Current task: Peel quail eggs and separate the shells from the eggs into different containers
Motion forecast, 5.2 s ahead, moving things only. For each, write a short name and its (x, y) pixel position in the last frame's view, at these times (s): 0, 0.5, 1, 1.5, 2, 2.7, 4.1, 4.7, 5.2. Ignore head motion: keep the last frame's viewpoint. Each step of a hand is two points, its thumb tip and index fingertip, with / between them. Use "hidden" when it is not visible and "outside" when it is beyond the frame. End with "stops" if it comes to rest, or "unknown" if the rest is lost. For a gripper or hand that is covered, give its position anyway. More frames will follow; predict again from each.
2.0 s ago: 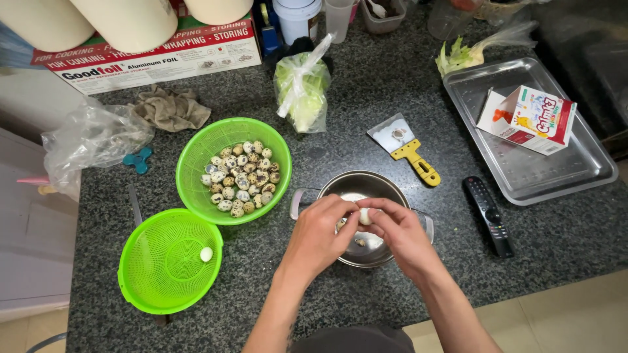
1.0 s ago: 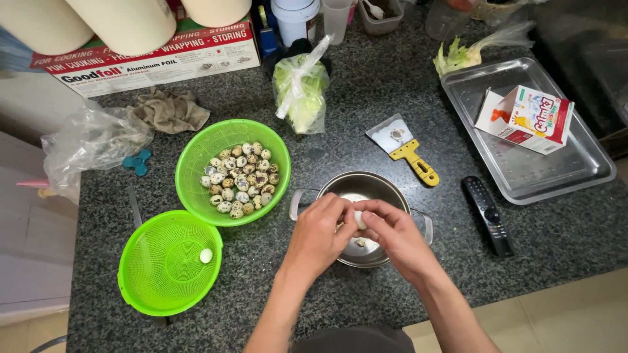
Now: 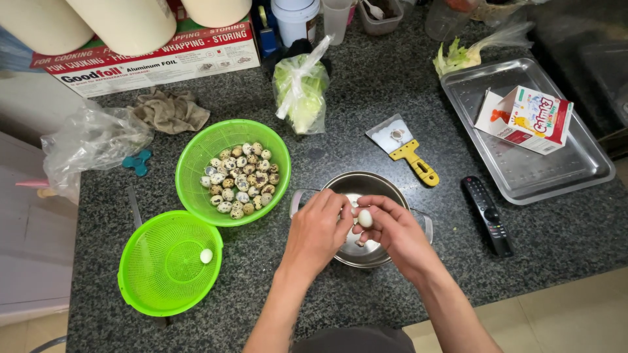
white peeled quail egg: (365, 218) (372, 210) (350, 207) (213, 240) (186, 265) (186, 283) stops
left hand: (350, 206)/(345, 213) (359, 216)/(360, 191) (359, 222)/(343, 175) (228, 241)/(200, 220) (187, 263)/(179, 243) (276, 166)/(263, 160) (295, 244)/(287, 232) (291, 234)/(286, 220) (290, 238)/(290, 225)
right hand: (369, 208)/(357, 201) (381, 211)/(368, 191) (376, 209)/(373, 188) (344, 209)/(342, 211) (291, 248)/(289, 236) (333, 207)/(336, 231) (350, 198)/(345, 198) stops

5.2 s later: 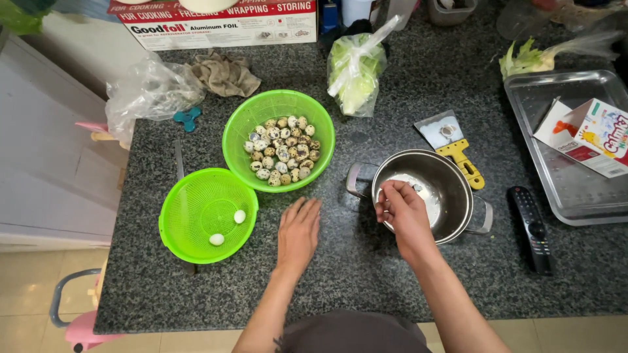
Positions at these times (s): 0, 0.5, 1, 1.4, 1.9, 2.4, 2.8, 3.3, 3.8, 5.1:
speckled quail egg: hidden (317, 211) (316, 210) (316, 209) (314, 208) (313, 207) (314, 207) (361, 199) (459, 194) (446, 179)
left hand: (319, 215)/(321, 202) (319, 216)/(317, 204) (325, 210)/(327, 197) (324, 212)/(319, 201) (318, 213)/(322, 200) (314, 213)/(312, 201) (319, 211)/(313, 204) (361, 209)/(358, 191) (418, 225)/(416, 225) (450, 183)/(448, 183)
right hand: (387, 186)/(382, 187) (388, 187)/(382, 189) (391, 188)/(385, 188) (389, 189)/(384, 190) (390, 189)/(384, 189) (391, 189)/(386, 188) (393, 189)/(388, 189) (381, 203)/(377, 190) (472, 191)/(451, 182) (451, 178)/(437, 168)

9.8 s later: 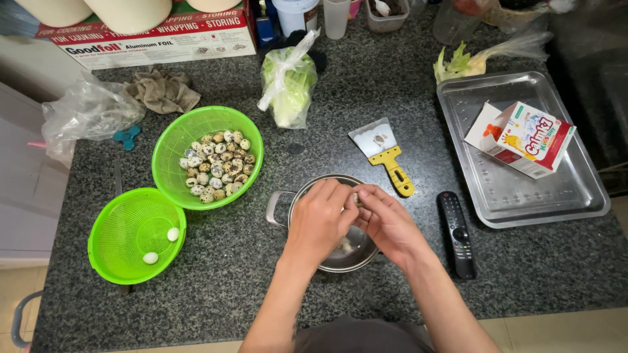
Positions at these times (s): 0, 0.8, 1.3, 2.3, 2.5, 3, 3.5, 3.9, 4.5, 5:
left hand: (352, 196)/(348, 201) (356, 197)/(351, 195) (350, 194)/(347, 199) (348, 191)/(340, 198) (348, 195)/(348, 196) (352, 196)/(348, 200) (345, 196)/(343, 200) (344, 196)/(343, 193) (350, 200)/(348, 201) (337, 204)/(339, 196)

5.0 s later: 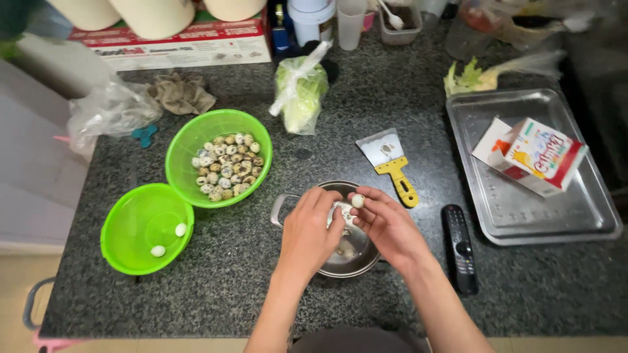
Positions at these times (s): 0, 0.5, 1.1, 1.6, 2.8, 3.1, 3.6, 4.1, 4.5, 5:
speckled quail egg: (357, 201) (350, 198) (348, 192) (345, 196) (354, 199) (354, 199) (353, 203) (355, 203) (357, 207) (358, 199)
left hand: (338, 209)/(340, 201) (330, 220)/(334, 216) (345, 201)/(342, 197) (341, 196)/(340, 194) (340, 200)/(339, 202) (349, 199)/(347, 199) (346, 200)/(346, 203) (340, 198)/(339, 202) (330, 193)/(327, 198) (349, 203)/(350, 200)
right hand: (365, 199)/(357, 189) (357, 197)/(352, 187) (356, 191)/(348, 182) (349, 189)/(343, 182) (360, 194)/(352, 187) (359, 197)/(352, 187) (357, 202)/(351, 192) (360, 200)/(350, 192) (358, 197)/(353, 189) (364, 194)/(350, 189)

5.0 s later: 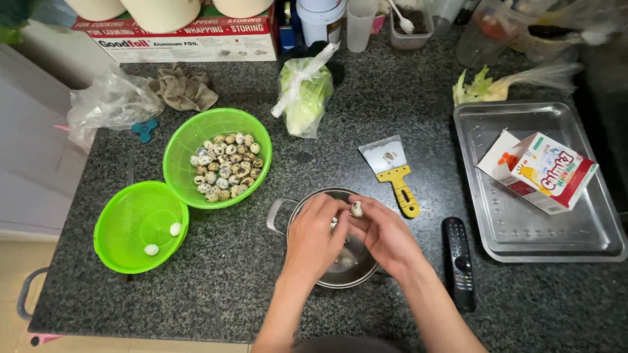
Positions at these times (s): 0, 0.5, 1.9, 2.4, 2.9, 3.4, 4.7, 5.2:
speckled quail egg: (356, 209) (350, 212) (354, 218) (324, 224) (319, 222) (327, 222) (333, 225) (334, 228)
left hand: (346, 213)/(347, 211) (344, 217)/(342, 215) (348, 223)/(347, 219) (312, 223)/(316, 222) (307, 219)/(310, 219) (311, 222)/(316, 220) (316, 210)/(314, 211) (319, 211)/(318, 213)
right hand: (363, 203)/(349, 197) (356, 209)/(346, 200) (359, 216)/(352, 206) (332, 216)/(328, 208) (329, 216)/(327, 208) (338, 215)/(335, 209) (340, 220)/(340, 212) (342, 226)/(341, 214)

